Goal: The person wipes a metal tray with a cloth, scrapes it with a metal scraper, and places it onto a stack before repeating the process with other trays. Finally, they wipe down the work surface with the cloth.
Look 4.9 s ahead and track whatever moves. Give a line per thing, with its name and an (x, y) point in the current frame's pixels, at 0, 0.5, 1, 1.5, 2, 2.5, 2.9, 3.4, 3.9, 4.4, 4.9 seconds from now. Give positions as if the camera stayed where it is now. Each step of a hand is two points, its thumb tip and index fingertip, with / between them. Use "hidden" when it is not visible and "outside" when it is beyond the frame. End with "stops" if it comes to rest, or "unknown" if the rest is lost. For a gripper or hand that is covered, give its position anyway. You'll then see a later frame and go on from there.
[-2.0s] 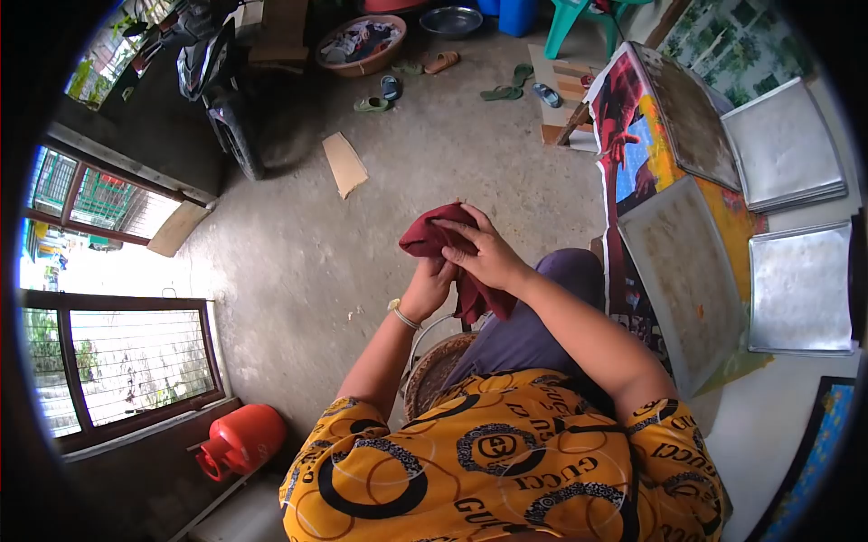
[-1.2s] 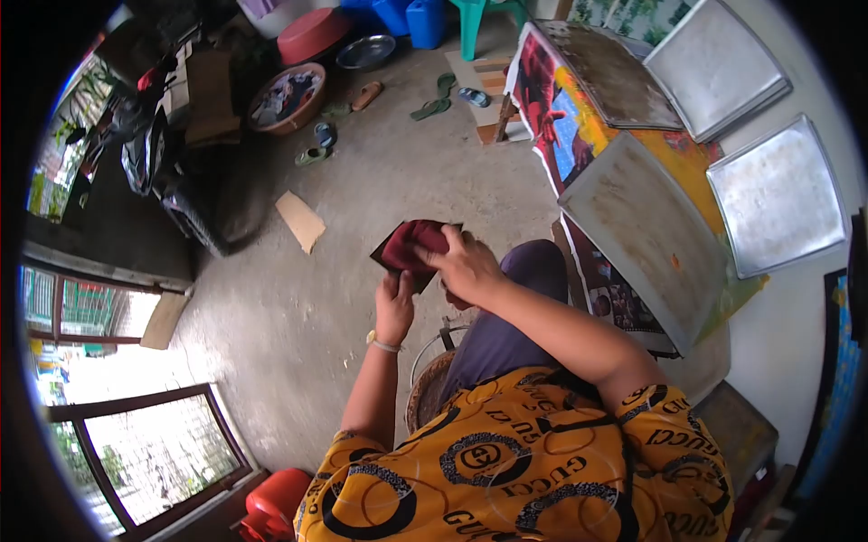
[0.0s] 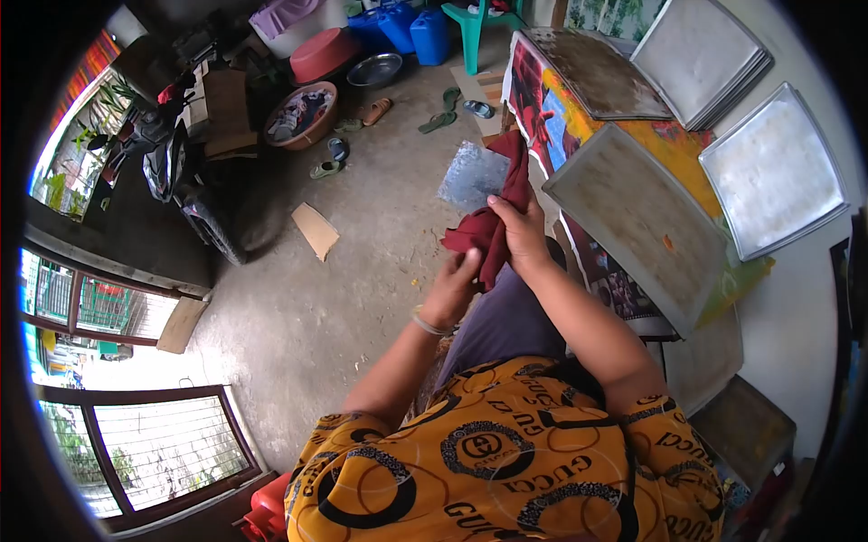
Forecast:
maroon cloth: (491, 224) (506, 216) (501, 221) (439, 205) (419, 192) (444, 203) (644, 282) (663, 448) (667, 444) (717, 379) (717, 358)
square metal scraper: (473, 178) (491, 171) (461, 198) (410, 176) (399, 157) (423, 158) (529, 161) (708, 272) (736, 272) stops
left hand: (471, 249)/(482, 234) (497, 257)/(494, 255) (420, 210)/(421, 205) (391, 181)/(394, 189) (374, 173)/(377, 177) (397, 168)/(395, 164) (500, 159)/(506, 160) (713, 262)/(711, 267) (699, 255)/(697, 263) (498, 301)/(484, 290) (519, 176)/(521, 183)
right hand: (493, 199)/(500, 174) (510, 188)/(522, 169) (490, 203)/(487, 168) (452, 244)/(437, 195) (450, 223)/(425, 193) (471, 240)/(452, 207) (648, 300)/(647, 269) (671, 443)/(684, 432) (675, 439)/(689, 429) (741, 379)/(733, 363) (738, 358)/(733, 346)

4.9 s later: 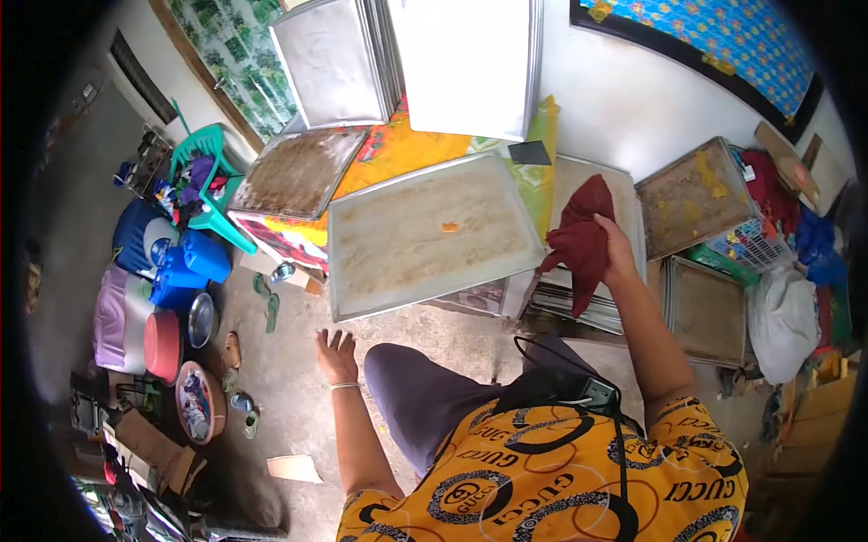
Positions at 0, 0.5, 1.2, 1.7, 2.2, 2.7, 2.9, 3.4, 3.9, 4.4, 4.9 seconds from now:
maroon cloth: (582, 241) (517, 243) (480, 185) (351, 230) (281, 353) (505, 209) (490, 222) (278, 341) (442, 218) (486, 203) (341, 274)
metal baking tray: (431, 233) (427, 238) (422, 247) (435, 245) (426, 241) (422, 236) (420, 237) (418, 232) (423, 238) (435, 264) (444, 251)
left hand: (314, 334)/(326, 327) (459, 272)/(471, 271) (464, 276)/(473, 278) (477, 297)/(476, 277) (455, 274)/(470, 280) (323, 310)/(335, 296) (316, 305)/(321, 291) (305, 324)/(321, 291) (318, 304)/(353, 286) (380, 319)/(379, 313) (377, 320)/(377, 321)
right hand: (596, 217)/(583, 214) (511, 254)/(533, 224) (455, 167)/(475, 149) (327, 233)/(326, 210) (266, 331)/(262, 315) (507, 173)/(509, 168) (472, 205)/(499, 179) (266, 319)/(256, 304) (439, 192)/(435, 184) (475, 181)/(477, 160) (319, 272)/(313, 258)

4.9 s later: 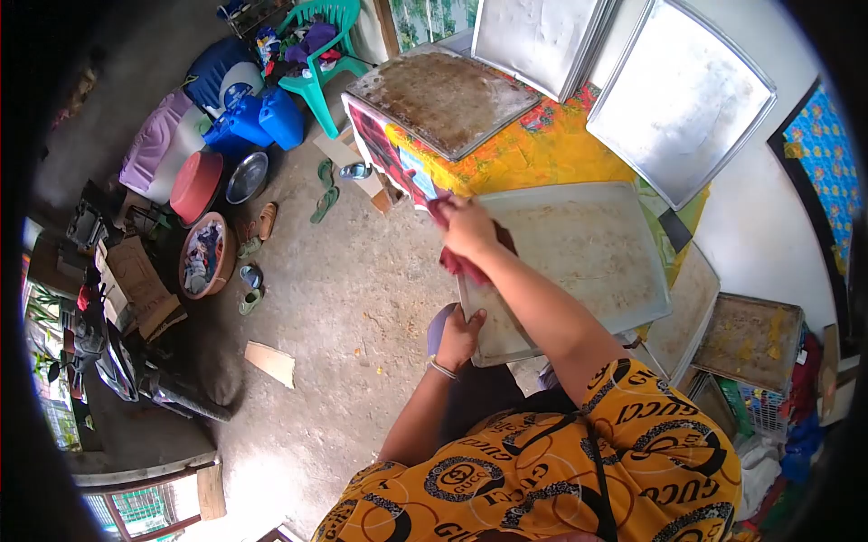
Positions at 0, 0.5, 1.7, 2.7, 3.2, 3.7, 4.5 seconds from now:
maroon cloth: (464, 241) (533, 245) (475, 317) (355, 348) (371, 282) (370, 355) (434, 342)
metal baking tray: (563, 268) (547, 262) (566, 238) stops
left hand: (482, 312)/(477, 309) (434, 285)/(457, 280) (424, 265)/(463, 244) (406, 432)/(388, 421) (423, 415)/(405, 396) (319, 368)/(286, 356) (392, 338)/(402, 321)
right hand: (441, 227)/(441, 206) (540, 206)/(528, 195) (476, 292)/(464, 293) (332, 325)/(344, 322) (355, 320)/(354, 313) (348, 322)/(362, 316) (462, 251)/(452, 236)

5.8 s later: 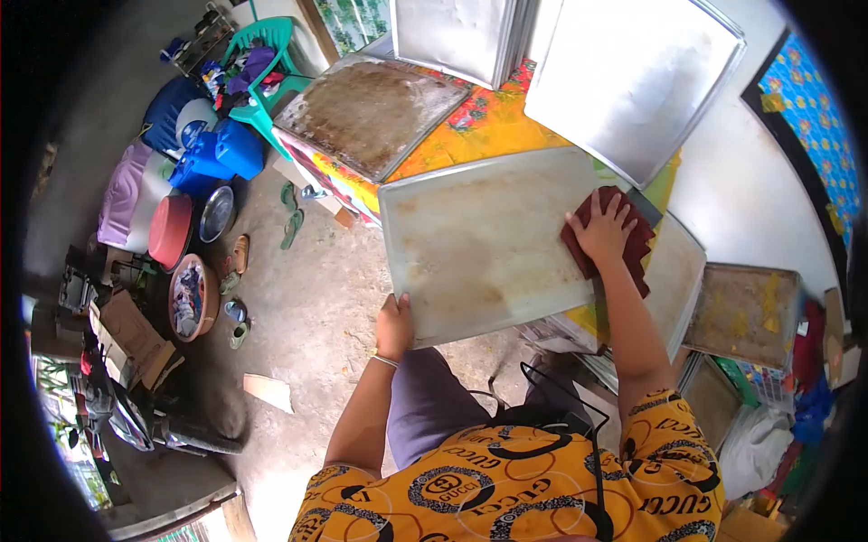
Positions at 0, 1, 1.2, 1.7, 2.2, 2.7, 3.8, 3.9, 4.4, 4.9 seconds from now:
maroon cloth: (609, 237) (551, 190) (539, 198) (518, 320) (627, 297) (627, 296) (622, 327) (523, 389) (201, 534) (375, 329)
metal baking tray: (495, 244) (487, 263) (501, 262) (512, 261) (502, 265) (501, 247) (329, 444) (332, 471) hidden (240, 530)
left hand: (406, 293)/(401, 303) (398, 308)/(405, 320) (398, 307)/(404, 317) (398, 305)/(404, 319) (391, 310)/(403, 318) (362, 475)/(357, 453) (180, 409)/(209, 374) (204, 445)/(221, 401) outside outside
right hand: (568, 214)/(598, 191) (515, 185)/(528, 158) (501, 189)/(517, 164) (498, 357)/(487, 334) (625, 292)/(629, 272) (625, 291)/(629, 271) (652, 292)/(636, 273) (521, 372)/(524, 335) (173, 532)/(112, 506) (271, 287)/(332, 234)

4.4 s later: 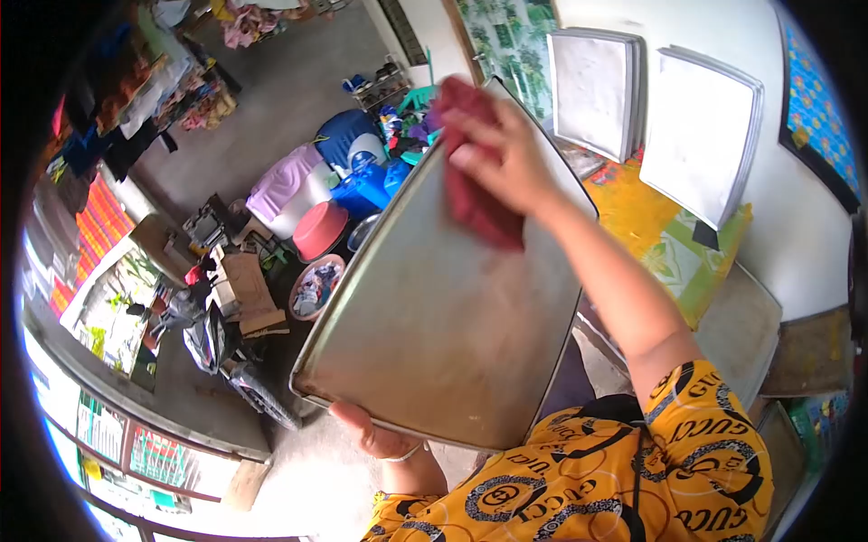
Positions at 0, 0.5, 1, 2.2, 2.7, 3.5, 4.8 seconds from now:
maroon cloth: (477, 169) (569, 176) (398, 245) (450, 221) (544, 208) (655, 240) (656, 261)
metal baking tray: (441, 291) (439, 253) (489, 235) (359, 217) (372, 235) (511, 223) (503, 353)
left hand: (327, 415)/(340, 363) (275, 378)/(311, 350) (428, 282)/(424, 269) (330, 340)/(332, 303) (291, 325)/(301, 292) (445, 290)/(458, 278) (491, 388)/(498, 389)
right hand: (458, 161)/(453, 120) (550, 132)/(562, 140) (391, 279)/(373, 273) (451, 223)/(449, 198) (546, 194)/(549, 180) (664, 202)/(658, 200) (734, 259)/(738, 264)

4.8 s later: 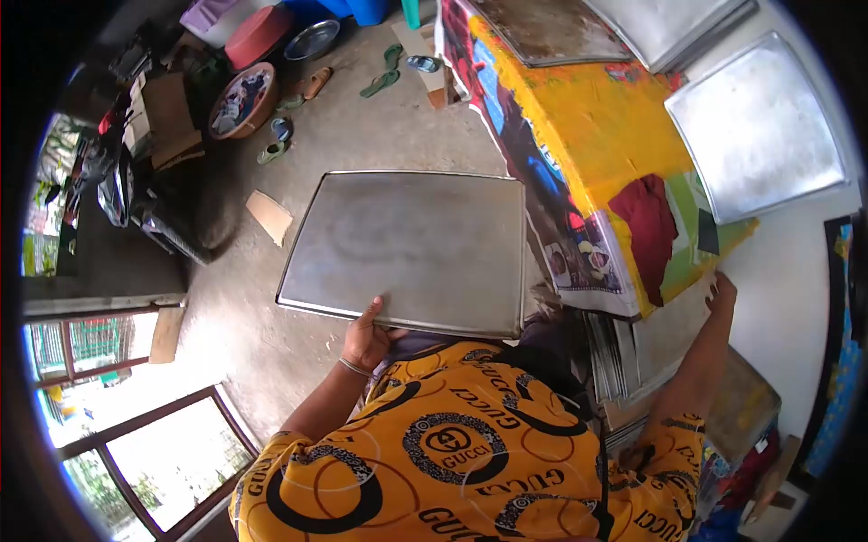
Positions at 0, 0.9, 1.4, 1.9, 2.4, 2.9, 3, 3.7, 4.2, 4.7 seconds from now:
square metal scraper: (708, 232) (708, 232) (703, 238) (709, 245) (722, 260) (776, 232) (778, 244) (721, 176) (702, 215) (703, 214)
metal baking tray: (407, 251) (418, 261) (418, 260) (432, 251) (442, 253) (451, 246) (449, 243) (456, 227) (447, 241) (372, 263)
metal baking tray: (757, 131) (757, 131) (757, 131) (757, 131) (745, 144) (707, 145) (697, 147) (593, 147) stops
left hand: (380, 299)/(391, 295) (386, 309)/(398, 306) (387, 310)/(401, 307) (389, 307)/(399, 298) (390, 305)/(400, 299) (394, 298)/(404, 292) (393, 298)/(401, 292) (422, 270)/(433, 275) (389, 284)/(399, 282) (330, 304)/(337, 297)
right hand: (719, 266)/(718, 270) (711, 248)/(714, 246) (704, 234)/(711, 234) (700, 242)/(707, 249) (721, 256)/(721, 264) (760, 231)/(755, 227) (760, 244)/(753, 238) (718, 187)/(715, 196) (711, 223)/(727, 239) (703, 224)/(714, 230)

